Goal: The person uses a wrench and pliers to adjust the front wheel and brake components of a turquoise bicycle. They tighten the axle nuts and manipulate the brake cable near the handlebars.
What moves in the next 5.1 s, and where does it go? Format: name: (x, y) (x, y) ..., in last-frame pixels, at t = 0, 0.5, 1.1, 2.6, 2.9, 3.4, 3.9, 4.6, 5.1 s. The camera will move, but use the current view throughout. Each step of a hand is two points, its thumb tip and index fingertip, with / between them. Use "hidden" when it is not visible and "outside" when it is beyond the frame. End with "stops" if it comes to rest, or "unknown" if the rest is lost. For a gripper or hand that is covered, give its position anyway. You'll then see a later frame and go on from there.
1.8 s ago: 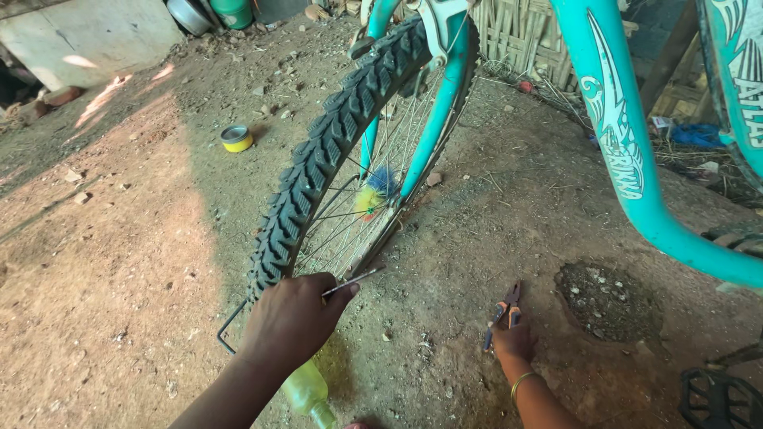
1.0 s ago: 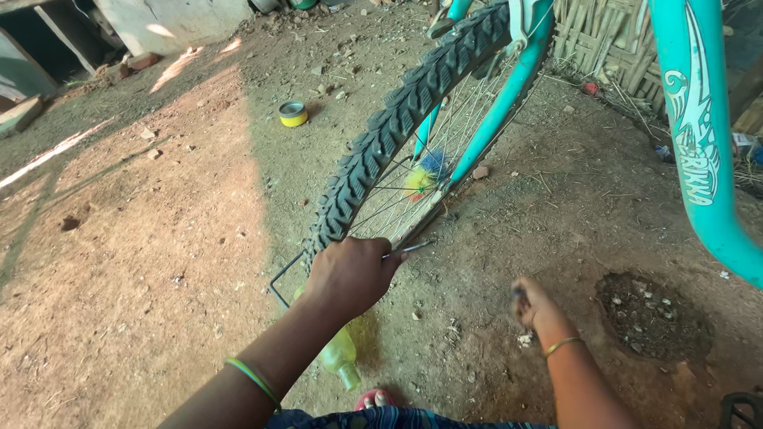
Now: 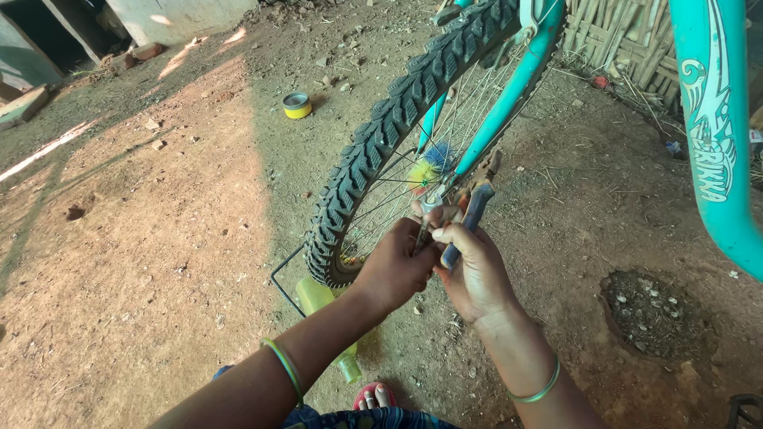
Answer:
orange and blue handled pliers: (475, 205) (483, 179) (507, 159) (453, 232) (450, 226) (446, 223) (435, 220) (447, 223) (454, 225)
small steel wrench: (424, 224) (412, 205) (416, 240) (380, 258) (383, 252) (359, 130) (353, 136) (347, 142) (344, 146)
left hand: (442, 246)/(430, 241) (426, 227)/(411, 212) (424, 275)/(406, 259) (383, 269)/(372, 260) (387, 260)/(376, 255) (384, 172)/(346, 138) (381, 177)/(340, 137) (377, 182)/(339, 143) (374, 184)/(333, 147)
right hand: (443, 234)/(438, 220) (468, 228)/(468, 224) (490, 230)/(478, 193) (438, 258)/(449, 224) (433, 250)/(444, 219) (423, 247)/(427, 222) (410, 235)/(424, 219) (426, 231)/(434, 237) (444, 228)/(446, 232)

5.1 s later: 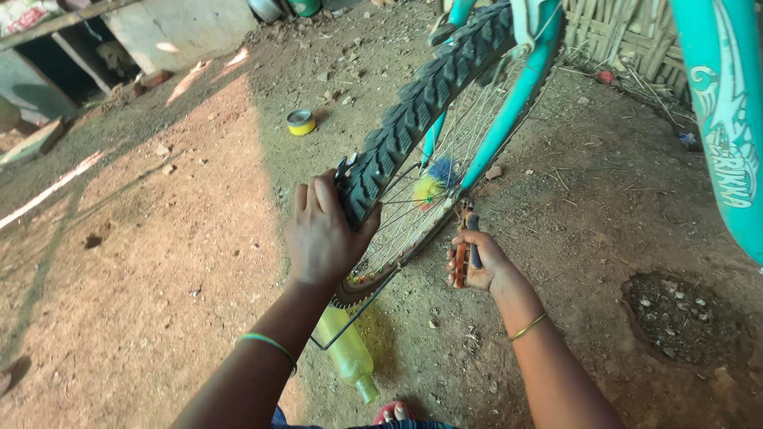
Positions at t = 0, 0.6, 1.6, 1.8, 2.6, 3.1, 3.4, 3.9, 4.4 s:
orange and blue handled pliers: (466, 236) (471, 246) (492, 239) (485, 245) (478, 244) (482, 243) (483, 242) (477, 242) (486, 237)
right hand: (456, 241)/(458, 244) (457, 269)/(457, 236) (480, 268)/(470, 245) (474, 272)/(466, 238) (464, 264)/(459, 243) (479, 265)/(469, 253) (478, 263)/(482, 256) (469, 264)/(467, 260) (487, 264)/(491, 263)

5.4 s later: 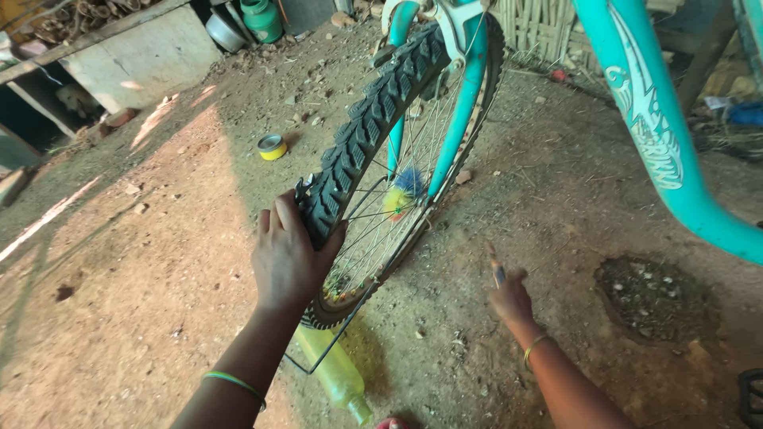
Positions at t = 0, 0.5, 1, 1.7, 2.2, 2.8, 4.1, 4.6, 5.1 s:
orange and blue handled pliers: (497, 272) (475, 242) (479, 248) (455, 264) (436, 250) (422, 243) (434, 244) (438, 238) (438, 238)
right hand: (500, 292)/(514, 279) (467, 270)/(461, 252) (477, 284)/(465, 262) (446, 287)/(438, 268) (423, 268)/(419, 249) (408, 252)/(412, 250) (419, 263)/(431, 253) (427, 264)/(437, 240) (429, 263)/(439, 238)

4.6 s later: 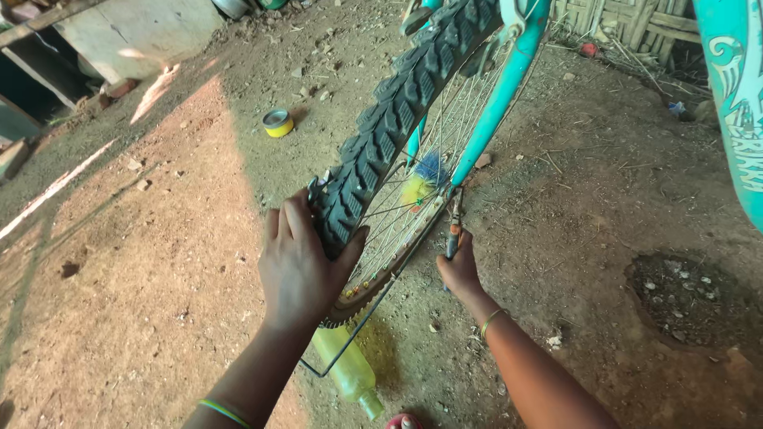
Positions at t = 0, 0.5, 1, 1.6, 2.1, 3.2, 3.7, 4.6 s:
orange and blue handled pliers: (454, 230) (454, 230) (441, 239) (502, 250) (465, 268) (468, 249) (462, 260) (451, 245)
right hand: (442, 258)/(453, 232) (445, 257)/(456, 229) (423, 249)/(430, 248) (489, 252)/(483, 248) (460, 276)/(455, 271) (456, 276)/(448, 259) (451, 279)/(446, 257) (433, 271)/(436, 239)

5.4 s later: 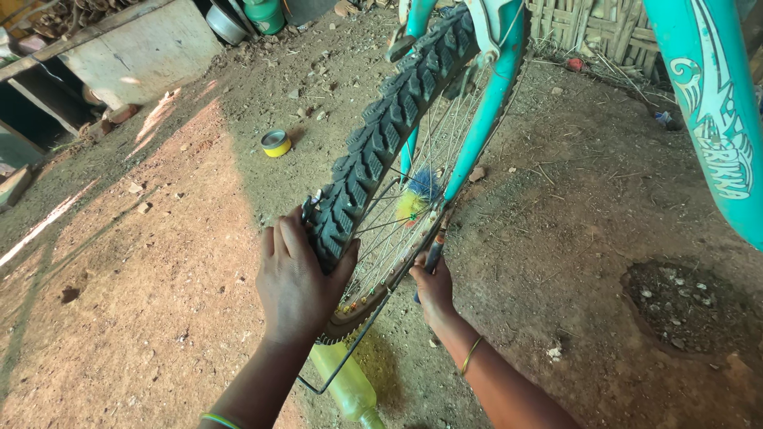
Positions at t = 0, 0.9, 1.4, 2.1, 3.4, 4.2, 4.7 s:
orange and blue handled pliers: (435, 249) (442, 247) (440, 252) (464, 258) (452, 266) (434, 256) (435, 252)
right hand: (412, 268)/(419, 259) (422, 266)/(432, 263) (422, 263)/(430, 267) (455, 278)/(456, 256) (445, 290)/(440, 260) (411, 276)/(431, 244) (413, 272)/(430, 241)

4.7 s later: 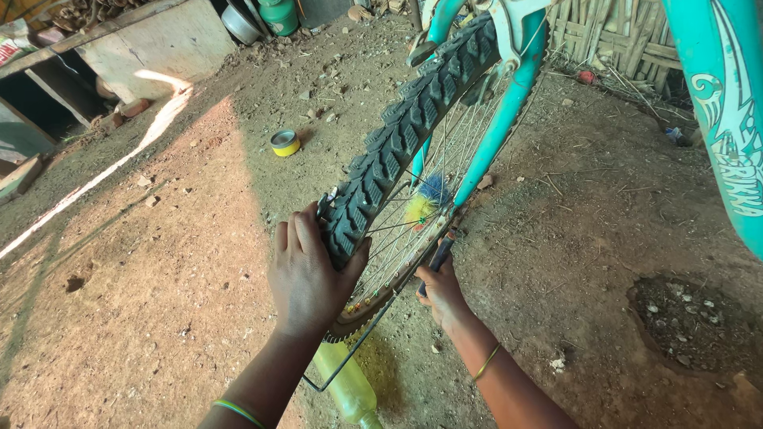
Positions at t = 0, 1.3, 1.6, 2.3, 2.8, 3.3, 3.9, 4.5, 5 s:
orange and blue handled pliers: (440, 253) (441, 254) (447, 256) (453, 257) (475, 272) (478, 274) (484, 273) (486, 260) (484, 263)
right hand: (417, 271)/(436, 242) (424, 262)/(429, 267) (432, 260)/(434, 267) (443, 260)/(448, 265) (470, 291)/(468, 287) (478, 304)/(463, 273) (481, 301)/(470, 260) (489, 287)/(471, 255) (487, 290)/(469, 268)

